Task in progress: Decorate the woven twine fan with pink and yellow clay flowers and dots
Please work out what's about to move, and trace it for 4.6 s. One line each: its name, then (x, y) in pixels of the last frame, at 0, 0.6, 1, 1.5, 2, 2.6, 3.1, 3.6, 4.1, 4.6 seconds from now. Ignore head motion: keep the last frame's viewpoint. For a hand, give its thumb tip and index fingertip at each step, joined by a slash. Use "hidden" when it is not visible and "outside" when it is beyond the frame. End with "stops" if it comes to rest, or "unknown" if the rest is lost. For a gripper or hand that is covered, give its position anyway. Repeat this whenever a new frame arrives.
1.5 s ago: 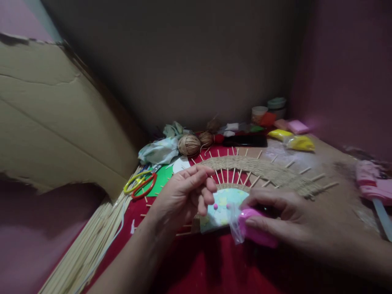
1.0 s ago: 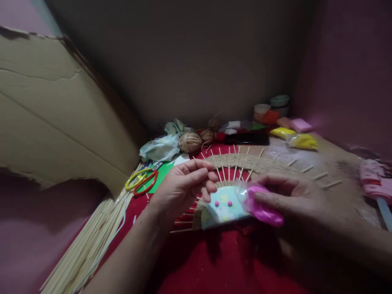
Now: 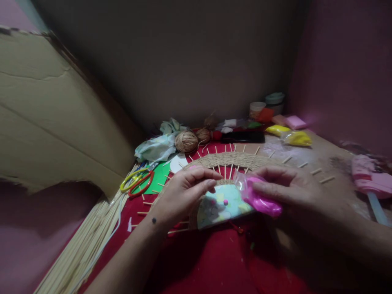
plastic bag of bright pink clay: (259, 196) (259, 194) (259, 195) (253, 202) (249, 204) (249, 209) (250, 215) (248, 217) (248, 221) (248, 235)
left hand: (216, 181)/(221, 181) (222, 190)/(224, 193) (220, 187)/(224, 192) (224, 187)/(224, 189) (235, 202)/(235, 210) (240, 203)/(250, 199) (235, 211)/(233, 214) (215, 179)/(217, 185) (215, 177)/(217, 179) (214, 174)/(221, 177)
right hand: (251, 187)/(249, 189) (249, 185)/(249, 187) (249, 186)/(249, 188) (244, 193)/(239, 192) (243, 199)/(233, 193) (241, 201)/(224, 192) (241, 203)/(228, 207) (241, 208)/(240, 223) (242, 210)/(241, 226) (245, 227)/(241, 239)

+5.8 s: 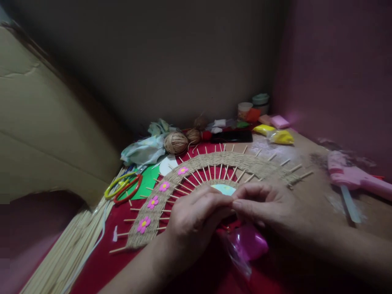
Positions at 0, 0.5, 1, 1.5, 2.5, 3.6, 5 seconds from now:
small pink clay ball: hidden (212, 186) (210, 185) (205, 184) (197, 181) hidden hidden
left hand: (230, 211)/(237, 207) (212, 185)/(214, 186) (212, 186)/(212, 176) (193, 173)/(191, 175) (199, 175)/(204, 182) (219, 189)/(219, 190) (234, 200)/(240, 196)
right hand: (230, 203)/(238, 216) (232, 189)/(236, 198) (236, 191)/(234, 191) (236, 191)/(231, 189) (235, 187)/(239, 188) (238, 185)/(237, 182) (232, 192)/(221, 172)

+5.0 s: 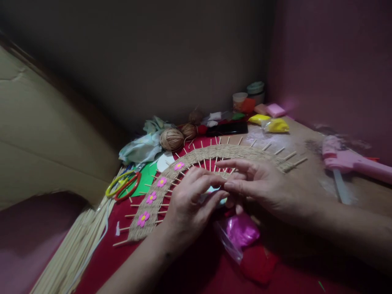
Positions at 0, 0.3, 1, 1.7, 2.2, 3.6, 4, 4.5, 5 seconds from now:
plastic bag of bright pink clay: (239, 232) (239, 232) (230, 229) (233, 212) (231, 207) (232, 228) (232, 230) stops
small pink clay ball: hidden hidden hidden hidden hidden (193, 184) (187, 175) hidden hidden
left hand: (224, 191)/(230, 186) (220, 192)/(225, 193) (221, 237)/(223, 238) (214, 213)/(218, 218) (220, 200)/(222, 205) (196, 185)/(191, 188) (191, 178)/(193, 168) (188, 174)/(191, 168) (186, 178)/(190, 174)
right hand: (222, 183)/(213, 165) (225, 188)/(212, 181) (242, 232)/(237, 232) (236, 211)/(229, 218) (227, 208)/(228, 220) (233, 231)/(235, 234) (232, 231)/(233, 236) (232, 234)/(234, 237) (234, 236)/(233, 242)

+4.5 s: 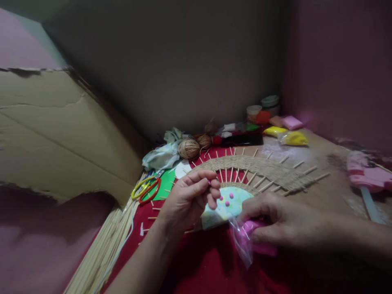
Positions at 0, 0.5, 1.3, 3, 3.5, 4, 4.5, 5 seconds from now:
plastic bag of bright pink clay: (252, 238) (254, 241) (255, 242) hidden (280, 219) stops
small pink clay ball: hidden hidden hidden (218, 184) (236, 201) (245, 194) (223, 166) hidden
left hand: (213, 182)/(215, 176) (211, 185)/(214, 182) (214, 185)/(220, 184) (221, 185)/(220, 182) (239, 204)/(234, 205) (203, 171)/(203, 169) (189, 162)/(187, 160) (194, 163)/(195, 160)

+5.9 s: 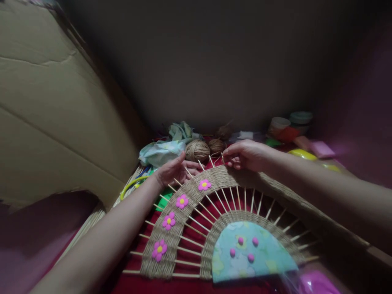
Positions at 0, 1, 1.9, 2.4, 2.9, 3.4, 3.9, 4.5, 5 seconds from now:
woven twine fan: (240, 214) (245, 225) (243, 226) (246, 227) (246, 227) (245, 227) (246, 228) (247, 230) (249, 230)
small pink clay ball: hidden hidden hidden (232, 180) (229, 184) (227, 188) stops
left hand: (188, 153)/(201, 169) (218, 173)/(211, 174) (208, 176)/(222, 175) (210, 176)/(222, 175) (210, 177)/(223, 174) (209, 177)/(223, 175) (208, 180)/(224, 176) stops
right hand: (223, 155)/(226, 155) (223, 166)/(225, 166) (222, 162)/(222, 163) (225, 182)/(227, 181) (223, 186)/(221, 193) (229, 187)/(217, 186) (229, 197)/(221, 192) (235, 195)/(221, 192) unknown

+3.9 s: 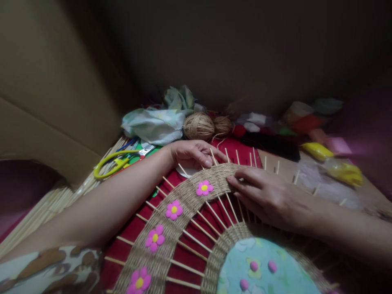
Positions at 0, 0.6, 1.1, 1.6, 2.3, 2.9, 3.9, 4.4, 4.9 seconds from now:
right hand: (239, 192)/(227, 185) (248, 192)/(230, 186) unknown

